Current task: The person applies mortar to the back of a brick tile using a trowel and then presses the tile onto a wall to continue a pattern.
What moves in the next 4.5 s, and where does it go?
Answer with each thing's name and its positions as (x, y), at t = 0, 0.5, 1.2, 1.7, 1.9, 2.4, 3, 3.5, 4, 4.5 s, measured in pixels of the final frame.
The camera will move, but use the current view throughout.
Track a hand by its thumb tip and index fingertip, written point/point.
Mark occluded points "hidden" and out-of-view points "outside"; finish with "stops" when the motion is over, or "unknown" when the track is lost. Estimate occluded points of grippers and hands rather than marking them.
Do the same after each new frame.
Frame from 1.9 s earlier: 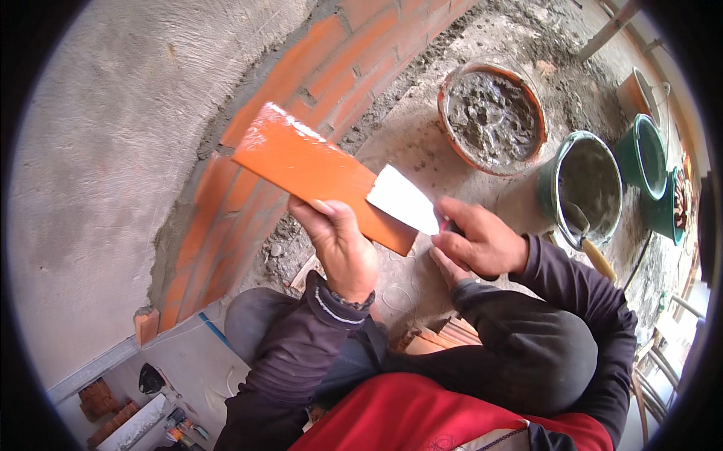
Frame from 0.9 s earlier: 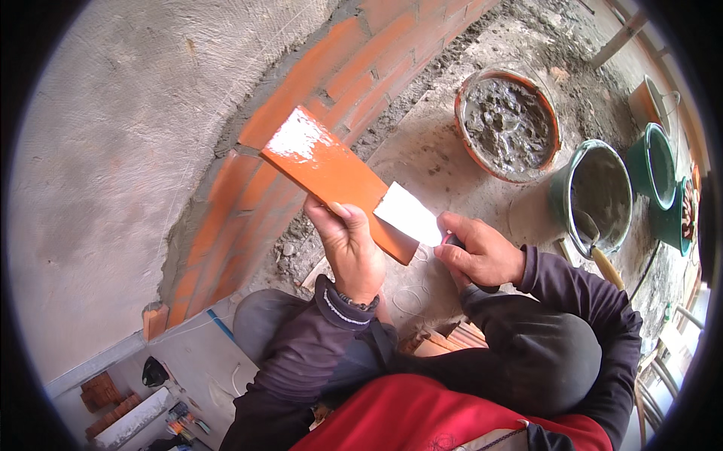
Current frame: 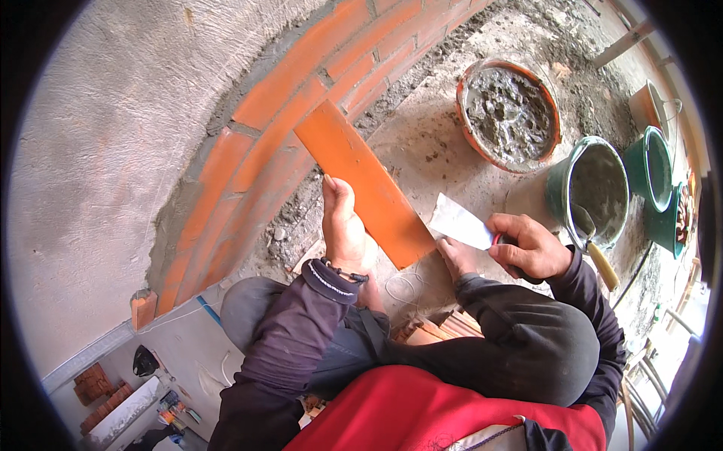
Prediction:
orange brick tile: (364, 184) (405, 203) (390, 209) (406, 198) (401, 200) (428, 190) (521, 220) (501, 229) stops
putty knife with red and black handle: (476, 231) (444, 154) (507, 237) (510, 246) (510, 246) (510, 246) hidden hidden hidden hidden
pointed trowel with wooden handle: (587, 236) (587, 236) (587, 236) (586, 234) (591, 225) (595, 192) (563, 215) (544, 241) (547, 248) (539, 250)
mortar-coated gray-green bucket: (594, 194) (594, 194) (594, 194) (594, 194) (594, 194) (590, 194) (550, 228) stops
left hand: (333, 177)/(350, 161) (394, 201)/(398, 186) (362, 178)/(421, 181) (370, 169)/(419, 167) (359, 175)/(411, 168) (400, 164)/(440, 169) (517, 194)/(530, 211) (486, 208)/(511, 217) stops
right hand: (494, 254)/(486, 246) (446, 179)/(458, 180) (507, 252)/(518, 240) (589, 262)/(604, 250) (599, 244)/(608, 239) (606, 212)/(605, 211) (581, 237)/(580, 240) (559, 258)/(558, 262) (567, 273)/(566, 268) (558, 266)/(555, 268)

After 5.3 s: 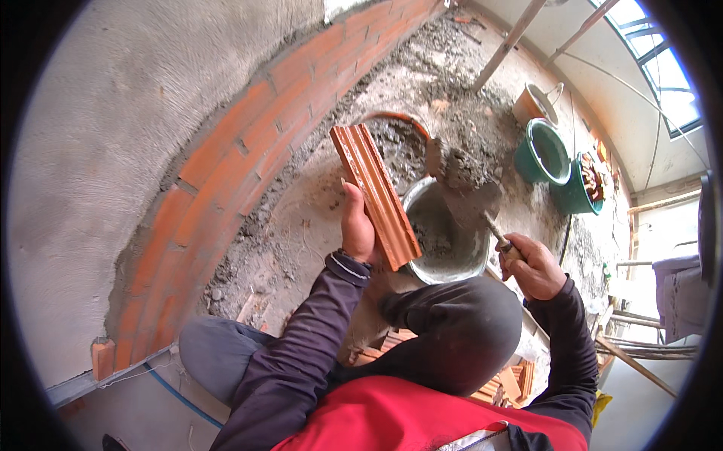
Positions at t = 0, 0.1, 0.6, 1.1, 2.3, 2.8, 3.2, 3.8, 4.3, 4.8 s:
orange brick tile: (377, 195) (376, 188) (363, 177) (349, 173) (323, 203) (302, 181) (313, 183) (335, 187) (328, 182) (316, 185)
pointed trowel with wooden handle: (474, 203) (470, 180) (397, 151) (382, 146) (410, 135) (402, 151) (424, 150) (446, 107) (442, 140) (429, 149)
left hand: (341, 184)/(386, 178) (340, 182)/(386, 170) (323, 180)/(364, 151) (304, 172)/(361, 146) (260, 166)/(335, 148) (250, 163)/(310, 143) (255, 158)/(308, 139) (282, 157)/(342, 144) (280, 157)/(335, 144) (270, 154)/(320, 131)
right hand: (511, 263)/(500, 251) (507, 252)/(496, 237) (445, 258)/(435, 208) (435, 268)/(429, 212) (434, 193)/(452, 196) (504, 199)/(522, 194) (527, 189)/(546, 197) (534, 140)/(543, 152) (541, 171)/(547, 182) (508, 187)/(515, 199)

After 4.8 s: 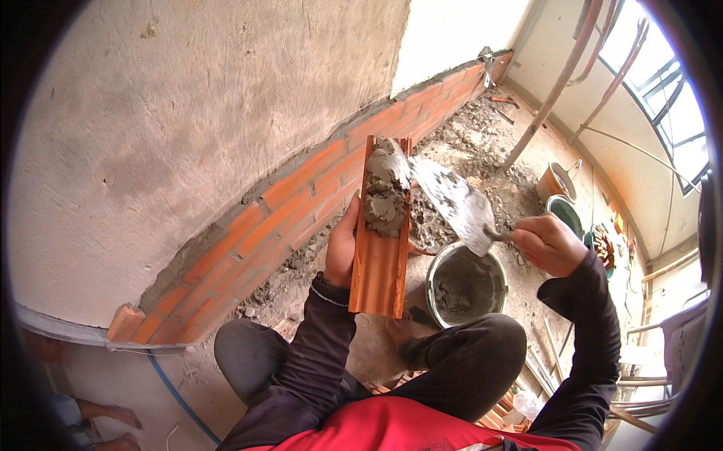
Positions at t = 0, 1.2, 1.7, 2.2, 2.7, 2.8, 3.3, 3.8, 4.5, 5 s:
orange brick tile: (382, 225) (423, 298) (424, 295) (423, 297) (420, 287) (420, 278) (458, 252) (453, 245) (422, 240) (417, 234)
pointed trowel with wooden handle: (463, 210) (480, 296) (460, 309) (459, 309) (473, 307) (482, 303) (510, 273) (514, 262) (478, 280) (485, 280)
left hand: (352, 197)/(391, 187) (412, 276)/(433, 281) (413, 276)/(432, 283) (411, 276)/(429, 279) (406, 267)/(427, 270) (401, 259)/(423, 259) (440, 240)/(461, 237) (432, 232)/(458, 226) (396, 225)/(423, 215) (389, 219)/(417, 212)
right hand: (515, 238)/(521, 248) (490, 298)/(492, 299) (477, 314)/(479, 318) (478, 318)/(479, 322) (491, 327)/(495, 327) (500, 325)/(506, 328) (526, 319)/(529, 313) (530, 319)/(530, 306) (522, 297)/(529, 302) (536, 291)/(546, 295)

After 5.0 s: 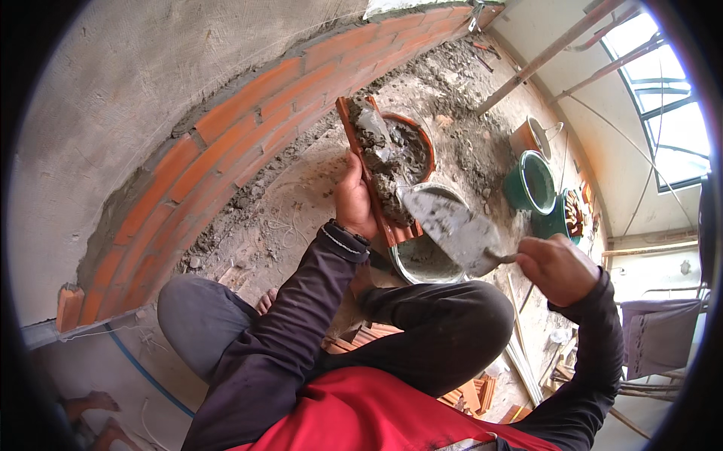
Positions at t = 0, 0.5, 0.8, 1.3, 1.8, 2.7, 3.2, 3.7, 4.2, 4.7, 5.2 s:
orange brick tile: (382, 170) (386, 170) (384, 167) (377, 164) (378, 167) (373, 159) (357, 155) (339, 154) (382, 225) (381, 228) (374, 205)
pointed trowel with wooden handle: (463, 235) (470, 191) (444, 220) (443, 237) (445, 242) (451, 223) (460, 219) (476, 220) (426, 239) (417, 250) (436, 243)
left hand: (348, 151)/(383, 144) (356, 145)/(395, 140) (357, 139)/(395, 131) (342, 140)/(385, 135) (344, 141)/(389, 138) (343, 129)/(387, 123) (319, 127)/(363, 116) (302, 125)/(345, 114) (366, 201)/(393, 205) (365, 204)/(392, 211) (355, 182)/(379, 182)
right hand: (523, 257)/(532, 262) (525, 227)/(528, 241) (493, 237)/(492, 260) (498, 257)/(501, 268) (503, 270)/(507, 274) (506, 246)/(511, 263) (516, 249)/(520, 256) (513, 245)/(522, 242) (444, 251)/(445, 254) (436, 263)/(437, 267) (462, 271)/(463, 272)

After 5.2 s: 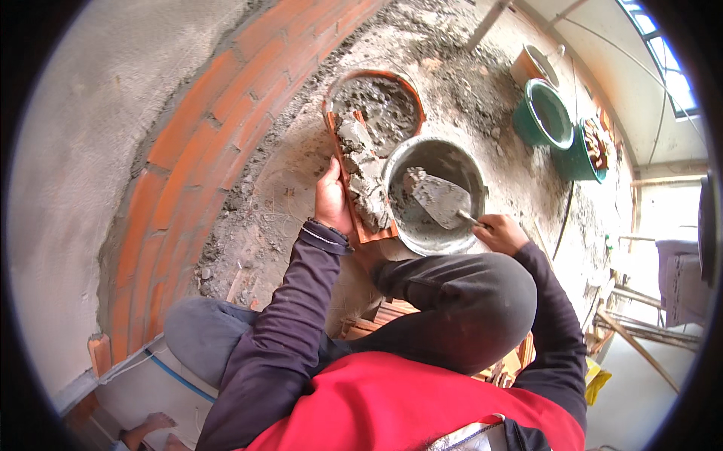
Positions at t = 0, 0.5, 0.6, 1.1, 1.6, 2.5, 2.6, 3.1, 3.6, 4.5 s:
orange brick tile: (361, 176) (345, 135) (344, 133) (328, 144) (390, 124) (421, 135) (414, 132) (384, 118) (344, 104) (358, 129)
pointed trowel with wooden handle: (444, 202) (444, 139) (444, 140) (440, 137) (493, 161) (524, 180) (529, 170) (498, 200) (498, 174) (492, 185)
left hand: (334, 156)/(362, 149) (300, 109)/(337, 89) (297, 109)/(336, 84) (277, 108)/(322, 75) (346, 91)/(388, 73) (381, 107)/(422, 97) (370, 103)/(413, 88) (344, 97)/(382, 79) (311, 112)/(334, 80) (310, 107)/(347, 87)
right hand: (478, 231)/(481, 230) (476, 205)/(474, 181) (465, 200)/(464, 176) (463, 175)/(473, 173) (496, 207)/(507, 195) (520, 234)/(530, 223) (535, 239)/(542, 226) (548, 246)/(560, 248) (567, 232)/(583, 237) (567, 215)/(580, 214)

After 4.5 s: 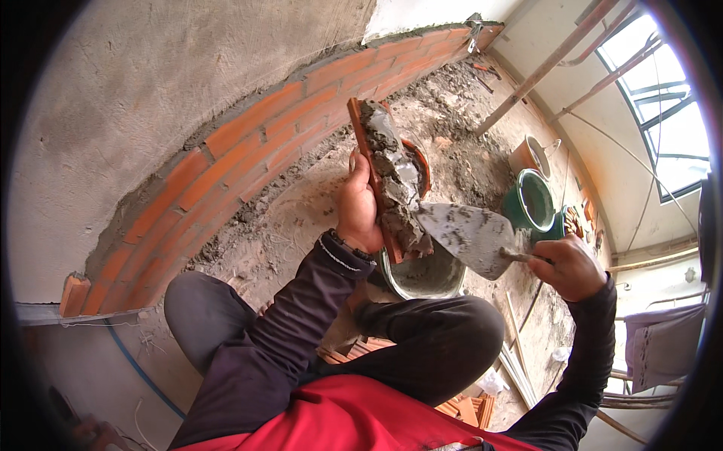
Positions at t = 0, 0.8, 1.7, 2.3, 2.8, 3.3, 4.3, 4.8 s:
orange brick tile: (390, 179) (409, 204) (374, 207) (385, 261) (382, 259) (381, 258) (426, 248) (429, 241)
pointed trowel with wooden handle: (477, 239) (461, 220) (455, 248) (432, 254) (425, 271) (423, 276) (461, 237) (456, 250)
left hand: (360, 152)/(390, 146) (383, 165)/(423, 166) (354, 174)/(389, 181) (374, 237)/(395, 244) (372, 236)/(393, 241) (371, 235)/(392, 241) (416, 216)/(447, 232) (417, 209)/(451, 224)
right hand: (531, 264)/(542, 266) (517, 244)/(534, 247) (481, 265)/(491, 264) (441, 262)/(445, 262) (442, 271)/(445, 273) (446, 284)/(450, 285) (445, 273)/(459, 268) (449, 290)/(460, 286)

